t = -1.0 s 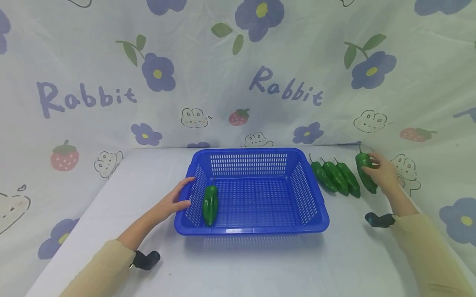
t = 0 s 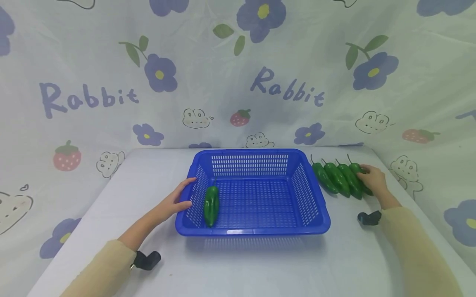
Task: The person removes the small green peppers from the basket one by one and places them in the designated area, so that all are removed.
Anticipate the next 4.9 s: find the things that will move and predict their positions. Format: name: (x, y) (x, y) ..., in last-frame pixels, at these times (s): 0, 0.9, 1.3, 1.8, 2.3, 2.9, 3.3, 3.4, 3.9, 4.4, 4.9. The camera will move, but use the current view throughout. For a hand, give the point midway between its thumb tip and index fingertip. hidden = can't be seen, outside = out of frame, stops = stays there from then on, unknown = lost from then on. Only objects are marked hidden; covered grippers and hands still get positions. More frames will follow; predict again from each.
right hand: (355, 171) (358, 163) (353, 154) (335, 143) (307, 135) (269, 141) (248, 153) (243, 157) (225, 176) (212, 190) (205, 195)

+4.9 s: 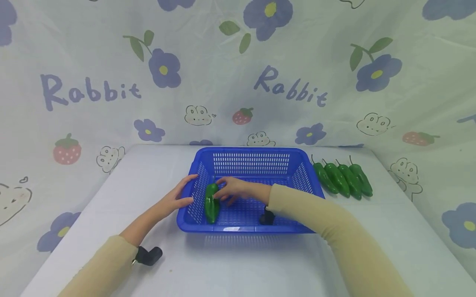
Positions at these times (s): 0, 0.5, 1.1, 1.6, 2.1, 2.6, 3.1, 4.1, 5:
small green pepper: (212, 203) (208, 204) (207, 204) (219, 193) (237, 172) (266, 156) (298, 151) (339, 153) (371, 161)
right hand: (206, 193) (201, 193) (196, 195) (205, 183) (225, 159) (255, 142) (288, 136) (333, 136) (368, 143)

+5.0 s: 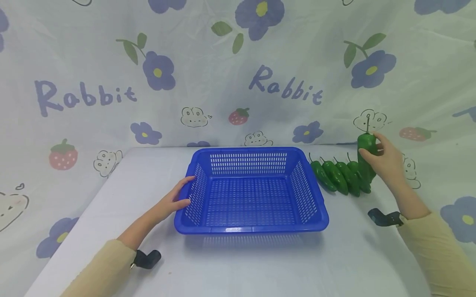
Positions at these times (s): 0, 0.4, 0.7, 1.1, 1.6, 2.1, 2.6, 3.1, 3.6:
small green pepper: (367, 158) (372, 162) (376, 166) (376, 170) (373, 173) stops
right hand: (363, 140) (371, 145) (374, 151) (373, 158) (368, 163) (368, 169) stops

